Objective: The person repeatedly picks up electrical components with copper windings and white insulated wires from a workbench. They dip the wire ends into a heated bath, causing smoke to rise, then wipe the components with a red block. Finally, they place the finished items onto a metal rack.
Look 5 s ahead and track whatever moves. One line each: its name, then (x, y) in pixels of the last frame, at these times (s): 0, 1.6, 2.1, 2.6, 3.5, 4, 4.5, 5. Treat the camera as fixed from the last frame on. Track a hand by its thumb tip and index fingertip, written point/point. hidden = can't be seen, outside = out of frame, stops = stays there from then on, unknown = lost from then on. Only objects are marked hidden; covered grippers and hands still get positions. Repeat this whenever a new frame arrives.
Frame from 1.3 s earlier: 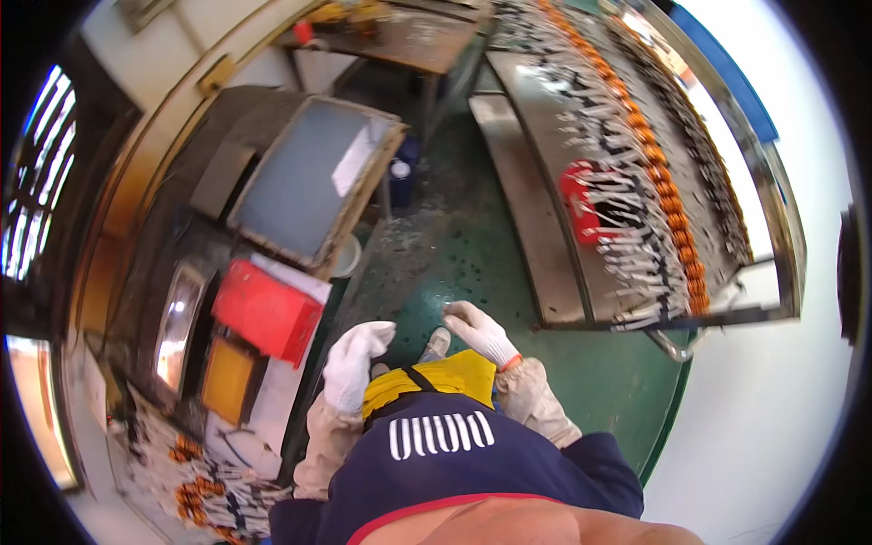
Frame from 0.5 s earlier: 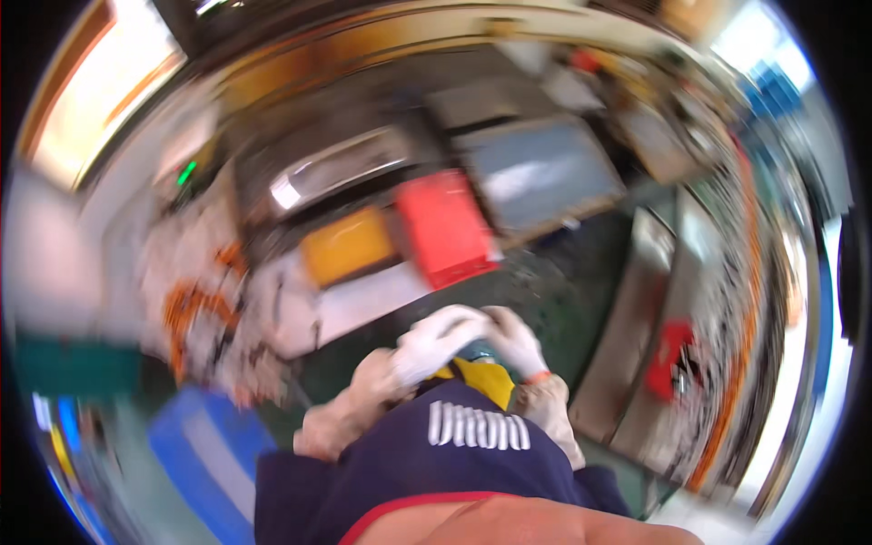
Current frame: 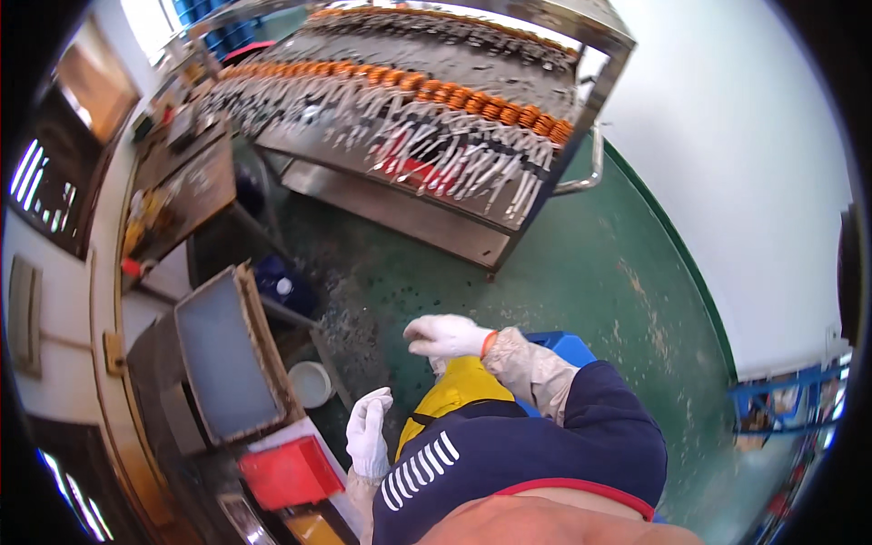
steel shelf cart loaded with coils: (409, 123) (443, 67) (408, 101) (370, 118) (324, 154) stops
small red open plastic bin: (420, 163) (420, 163) (420, 163) (420, 163) (422, 140) (462, 148) (463, 157) (463, 157)
right hand: (416, 349)/(411, 335) (578, 34)/(585, 5) (591, 32)/(594, 9) (552, 141)/(542, 145) (432, 146)/(427, 154) (470, 159)/(474, 162) (370, 302)/(372, 308) (362, 336)/(366, 330)

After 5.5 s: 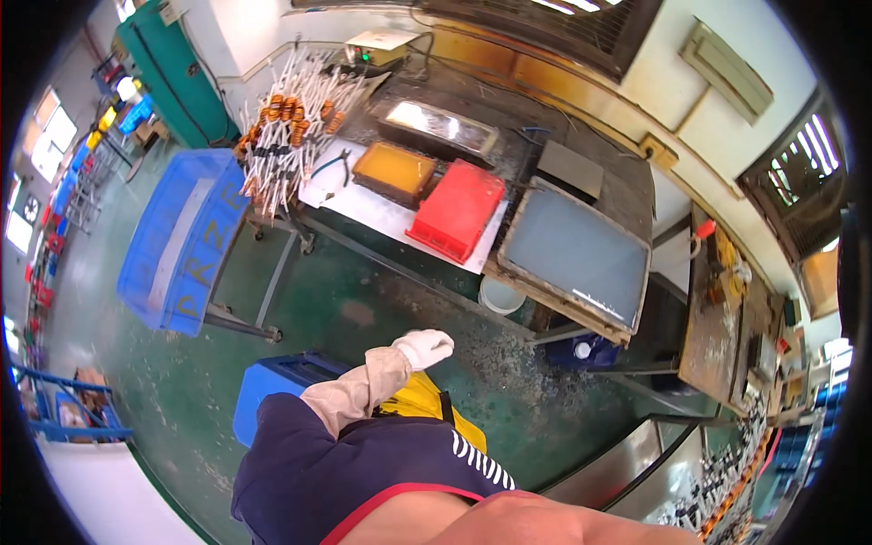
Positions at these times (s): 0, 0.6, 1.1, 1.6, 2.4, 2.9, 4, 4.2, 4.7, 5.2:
copper toroidal coil with white leads: hidden (276, 99) (273, 102) (266, 77) (456, 192) (459, 189) (457, 191) (452, 184) (444, 177) (443, 174)
left hand: (451, 350)/(450, 345) (295, 163)/(292, 157) (289, 114)/(276, 113) (278, 90)/(266, 90) (453, 208)/(467, 194) (464, 208)/(476, 195) (404, 135)/(411, 140) (392, 143)/(400, 149) (396, 158)/(407, 157) (405, 157)/(415, 156)
right hand: (486, 454)/(490, 457) (455, 366)/(459, 360) (444, 342)/(449, 349) (443, 366)/(449, 374) (444, 289)/(449, 279) (464, 206)/(470, 165) (458, 215)/(473, 187) (454, 208)/(466, 181) (451, 205)/(456, 179) (450, 203)/(455, 177)

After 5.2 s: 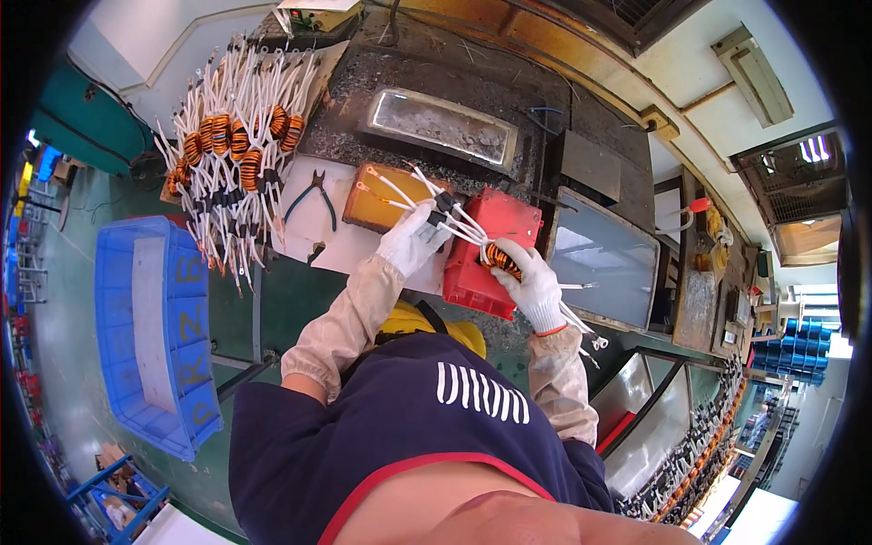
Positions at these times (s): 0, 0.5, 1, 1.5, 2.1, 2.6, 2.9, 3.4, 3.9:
copper toroidal coil with white leads: (503, 259) (506, 257) (508, 254) (508, 254) (506, 261) (511, 248) (517, 224) (508, 223) (506, 219)
left hand: (424, 206)/(436, 201) (426, 212)/(437, 209) (420, 212)/(435, 209) (415, 209)/(438, 209) (410, 209)/(442, 209) (441, 186)/(455, 183) (459, 160)/(470, 159) (462, 153)/(469, 156) (470, 150)/(466, 152)
right hand: (498, 272)/(502, 242) (505, 267)/(507, 236) (505, 258)/(506, 228) (504, 255)/(507, 225) (504, 266)/(506, 236) (510, 254)/(518, 226) (514, 225)/(525, 201) (505, 230)/(517, 203) (503, 224)/(517, 199)

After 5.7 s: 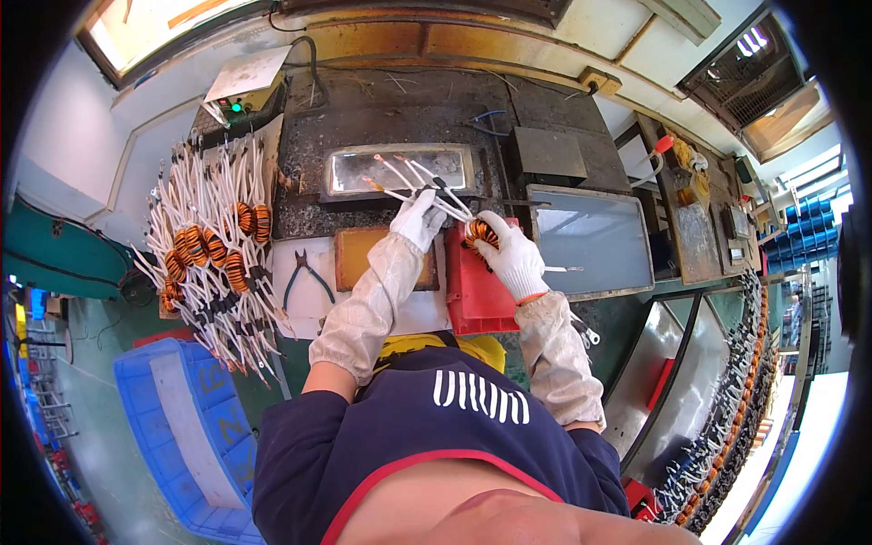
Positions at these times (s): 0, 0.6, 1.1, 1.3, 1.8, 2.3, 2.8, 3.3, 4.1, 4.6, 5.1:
copper toroidal coil with white leads: (482, 236) (480, 233) (478, 233) (479, 231) (479, 228) (480, 226) (480, 225) (480, 226) (480, 226) (480, 227) (501, 244)
left hand: (428, 191)/(427, 190) (428, 188)/(430, 183) (426, 188)/(429, 187) (428, 186)/(431, 185) (426, 185)/(434, 183) (427, 184)/(436, 184) (425, 183)/(434, 183) (424, 185)/(432, 183) (422, 184)/(431, 183) (426, 183)/(436, 183) (443, 190)/(454, 192)
right hand: (481, 244)/(486, 216) (481, 240)/(487, 213) (478, 237)/(484, 211) (479, 234)/(486, 209) (479, 230)/(487, 206) (477, 227)/(486, 205) (478, 225)/(485, 206) (477, 225)/(485, 205) (478, 225)/(486, 205) (480, 226)/(487, 205) (497, 245)/(507, 224)

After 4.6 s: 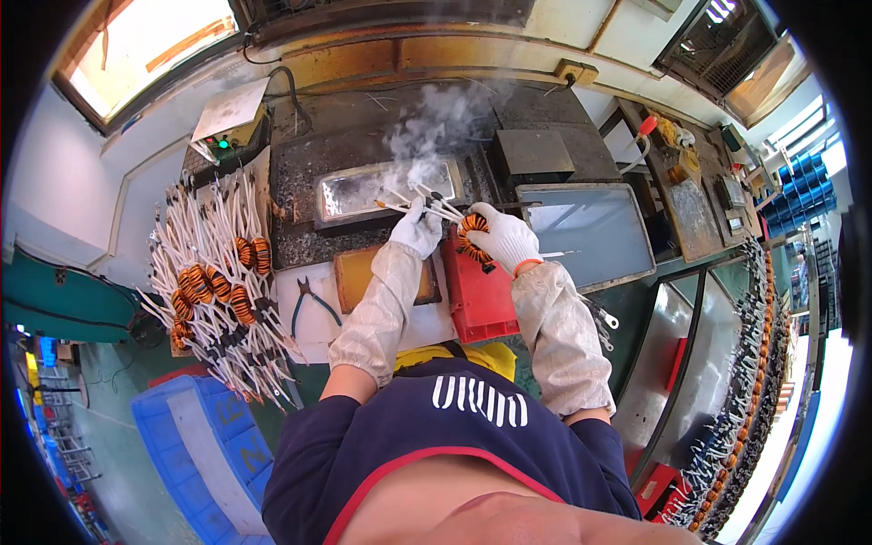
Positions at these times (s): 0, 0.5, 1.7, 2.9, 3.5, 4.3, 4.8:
copper toroidal coil with white leads: (474, 234) (495, 250) (514, 293) (508, 286) stops
left hand: (416, 198)/(426, 196) (433, 203)/(445, 203) (485, 339)/(486, 313) (513, 263)/(537, 235) (510, 255)/(537, 232) (480, 241)/(467, 209) (480, 224)/(497, 216)
right hand: (472, 234)/(477, 213) (491, 251)/(499, 229) (500, 304)/(535, 284) (489, 295)/(523, 269) stops

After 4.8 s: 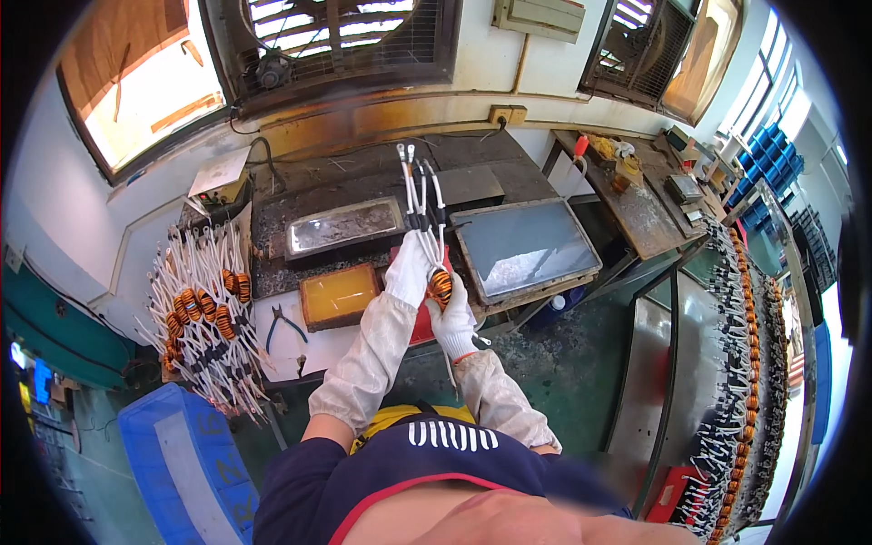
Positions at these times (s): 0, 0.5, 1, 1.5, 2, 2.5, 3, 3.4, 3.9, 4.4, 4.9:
copper toroidal coil with white leads: (439, 285) (441, 287) (443, 292) (446, 288) (445, 291) (444, 292) (456, 290) (461, 288) (490, 306) (545, 367) (561, 350)
left hand: (405, 234)/(422, 229) (435, 273)/(450, 246) (444, 286)/(458, 263) (453, 305)/(467, 282) (453, 308)/(467, 285) (450, 311)/(464, 289) (353, 393)/(364, 385) (327, 458)/(323, 455) (327, 430)/(329, 427) (345, 418)/(346, 417) (374, 414)/(375, 412)
right hand: (430, 301)/(454, 273) (433, 300)/(456, 272) (434, 300)/(451, 271) (440, 298)/(450, 273) (439, 302)/(454, 276) (437, 301)/(458, 275) (447, 299)/(470, 278) (454, 295)/(477, 278) (495, 308)/(496, 283) (548, 348)/(534, 343) (567, 350)/(564, 332)

